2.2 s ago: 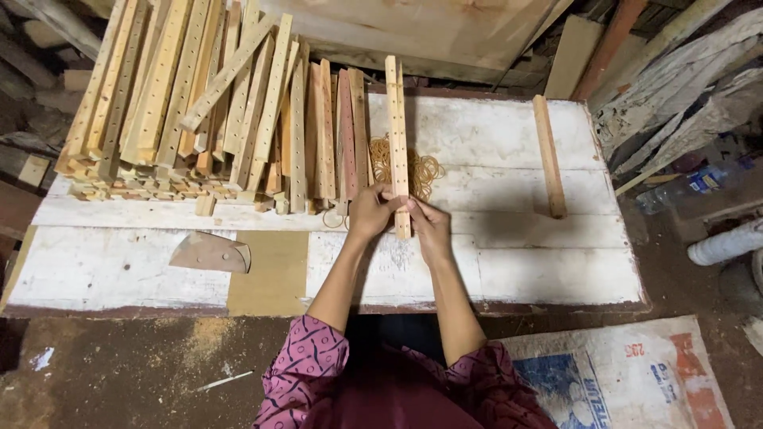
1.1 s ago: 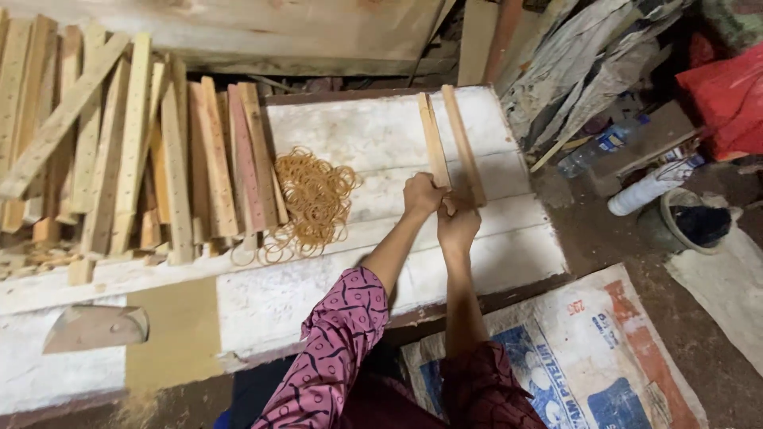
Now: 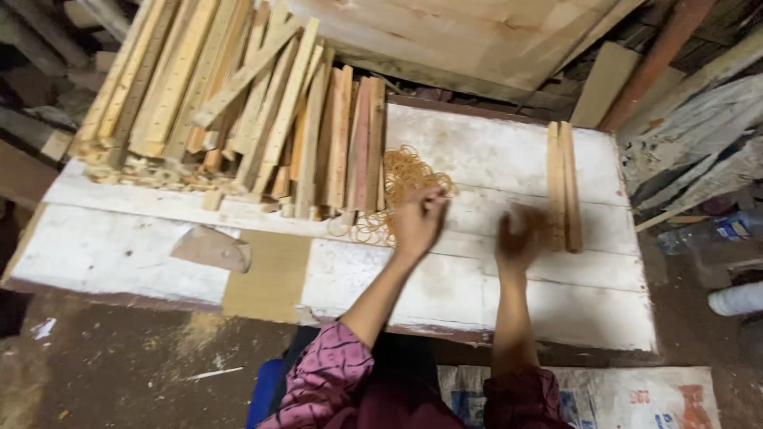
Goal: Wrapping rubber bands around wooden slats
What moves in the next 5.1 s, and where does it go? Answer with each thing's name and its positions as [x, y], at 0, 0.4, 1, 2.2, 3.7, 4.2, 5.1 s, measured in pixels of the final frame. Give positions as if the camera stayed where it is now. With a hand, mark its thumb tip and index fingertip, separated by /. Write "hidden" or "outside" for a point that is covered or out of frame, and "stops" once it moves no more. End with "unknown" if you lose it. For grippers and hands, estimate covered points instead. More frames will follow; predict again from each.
bundle of pink-streaked drilled wooden slats: hidden hidden hidden hidden hidden [346, 150] [344, 167]
left hand: [442, 199]/[442, 190] [333, 204]/[332, 191] [326, 212]/[318, 194] [330, 211]/[315, 190] [320, 200]/[309, 199] [307, 225]/[295, 212] [353, 241]/[342, 226]
right hand: [507, 211]/[513, 204] [340, 195]/[337, 181] [338, 196]/[334, 181] [310, 180]/[321, 188] [328, 197]/[338, 171] [351, 193]/[364, 172] [353, 217]/[365, 197]

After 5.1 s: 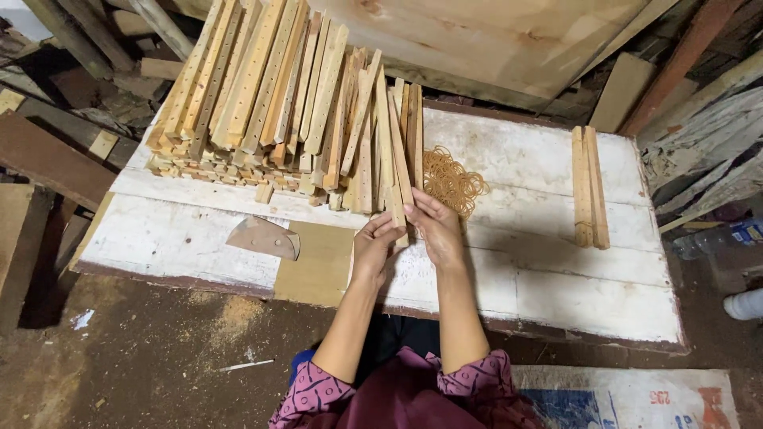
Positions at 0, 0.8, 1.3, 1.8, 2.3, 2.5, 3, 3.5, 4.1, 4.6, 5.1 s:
bundle of pink-streaked drilled wooden slats: [397, 161] [411, 180] [409, 178] [427, 216] [410, 228] [409, 231] [409, 232] [406, 232] [402, 231] stops
left hand: [404, 229]/[391, 216] [416, 233]/[408, 218] [416, 222]/[411, 215] [387, 254]/[388, 256] [369, 239]/[364, 233] [435, 236]/[433, 216] [453, 237]/[453, 222] [453, 238]/[451, 223] [453, 236]/[447, 223] [452, 235]/[446, 221] [450, 229]/[443, 217]
right hand: [406, 207]/[414, 189] [410, 239]/[427, 212] [416, 252]/[429, 218] [459, 193]/[460, 182] [472, 214]/[481, 202] [475, 215]/[486, 202] [502, 214]/[485, 208] [493, 218]/[484, 210] [488, 214]/[478, 208] [468, 187]/[468, 178] [486, 196]/[488, 188]

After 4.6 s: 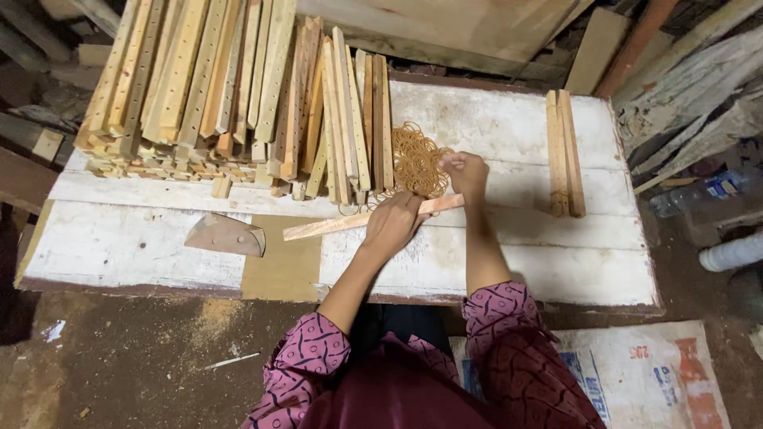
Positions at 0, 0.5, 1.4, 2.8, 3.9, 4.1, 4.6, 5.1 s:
bundle of pink-streaked drilled wooden slats: [374, 218] [372, 214] [373, 213] [374, 212] [389, 215] [391, 224] [394, 234] [450, 131]
tan rubber band: hidden hidden [447, 150] [465, 184] [461, 206] [462, 211] [462, 224] [478, 199]
left hand: [427, 218]/[420, 204] [424, 212]/[416, 200] [423, 212]/[417, 198] [425, 208]/[418, 196] [443, 215]/[437, 201] [444, 228]/[440, 212] [448, 237]/[447, 223] [477, 185]/[456, 177]
right hand: [443, 165]/[443, 155] [459, 175]/[462, 166] [445, 152]/[441, 145] [462, 180]/[468, 167] [455, 209]/[457, 197] [463, 194]/[458, 187] [468, 232]/[462, 216] [472, 212]/[476, 193]

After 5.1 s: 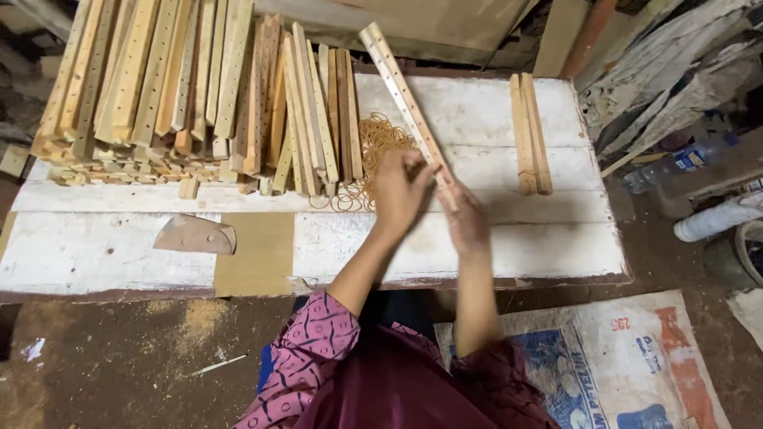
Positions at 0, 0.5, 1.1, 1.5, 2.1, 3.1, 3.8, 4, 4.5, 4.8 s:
bundle of pink-streaked drilled wooden slats: [411, 117] [413, 132] [389, 195] [359, 208] [355, 209] [347, 206] [357, 213] [355, 227] [354, 220] [355, 230]
tan rubber band: [444, 182] [391, 195] [335, 209] [299, 218] [293, 221] [282, 221] [291, 247] [287, 255] [280, 215] [284, 259]
tan rubber band: hidden hidden hidden hidden [424, 150] [442, 183] [426, 199] [424, 206] [433, 223] [413, 202]
left hand: [441, 168]/[420, 162] [425, 184]/[415, 176] [365, 212]/[366, 208] [403, 205]/[402, 196] [406, 206]/[400, 193] [401, 201]/[394, 186] [409, 193]/[405, 177] [410, 210]/[405, 194] [413, 233]/[416, 217] [406, 221]/[404, 204]
right hand: [439, 195]/[442, 177] [412, 195]/[406, 195] [466, 163]/[476, 152] [442, 183]/[438, 176] [420, 151]/[422, 144] [447, 181]/[449, 165] [469, 221]/[455, 214] [457, 191]/[435, 183] [414, 198]/[409, 200] [433, 188]/[413, 188]

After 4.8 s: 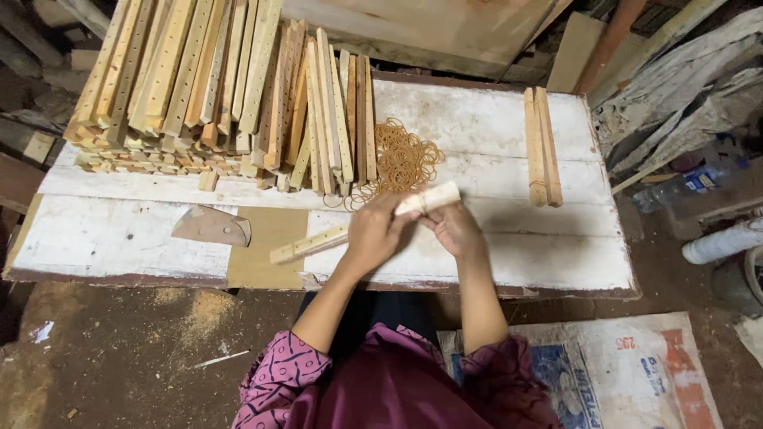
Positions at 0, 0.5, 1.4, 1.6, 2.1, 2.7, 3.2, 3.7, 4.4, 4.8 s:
bundle of pink-streaked drilled wooden slats: [365, 226] [355, 222] [419, 121] [427, 124] [407, 122] [501, 145] [525, 133] [532, 133] [525, 139] [525, 139]
tan rubber band: [294, 250] [273, 234] [416, 57] [434, 55] [404, 51] [502, 100] hidden hidden hidden hidden
left hand: [416, 219]/[415, 202] [414, 227]/[416, 212] [422, 179]/[415, 163] [417, 184]/[412, 169] [405, 179]/[401, 166] [497, 190]/[494, 183] [525, 172]/[520, 169] [533, 170]/[528, 166] [424, 154]/[423, 145] [280, 163]/[275, 160]
right hand: [443, 190]/[423, 189] [441, 217]/[444, 195] [426, 197]/[434, 188] [418, 188]/[422, 179] [409, 186]/[405, 184] [495, 195]/[505, 187] [527, 183]/[535, 177] [540, 183]/[544, 182] [463, 166]/[475, 163] [318, 157]/[317, 148]

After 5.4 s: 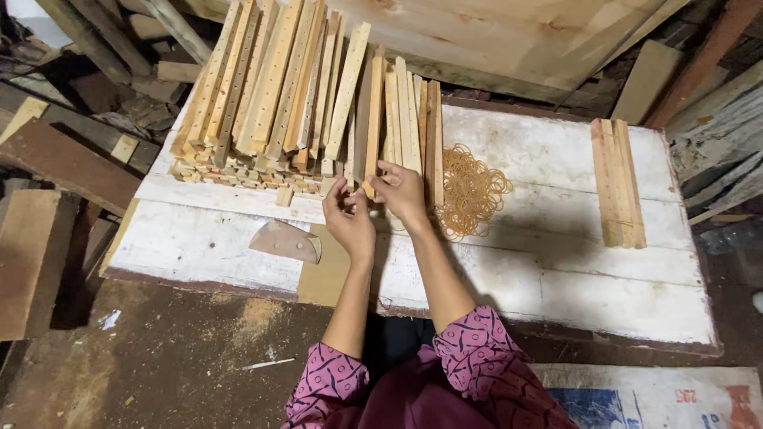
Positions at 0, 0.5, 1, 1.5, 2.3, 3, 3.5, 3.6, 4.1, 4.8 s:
stack of peach-colored drilled wooden slats: [374, 126] [392, 139] [396, 141] [403, 141] [399, 139] [388, 150] [450, 220] [450, 236] [436, 240] [434, 239]
left hand: [359, 191]/[342, 182] [344, 188]/[335, 195] [373, 193]/[357, 193] [380, 192]/[363, 193] [402, 211]/[385, 193] [396, 209]/[388, 201] [384, 240]/[382, 225] [379, 241]/[368, 227] [364, 231]/[353, 227] [455, 243]/[447, 230]
right hand: [371, 180]/[382, 163] [396, 193]/[400, 183] [398, 190]/[408, 169] [397, 191]/[409, 169] [407, 190]/[417, 149] [393, 179]/[401, 161] [515, 209]/[524, 199] [526, 227]/[542, 223] [506, 240]/[510, 243] [510, 242]/[512, 241]

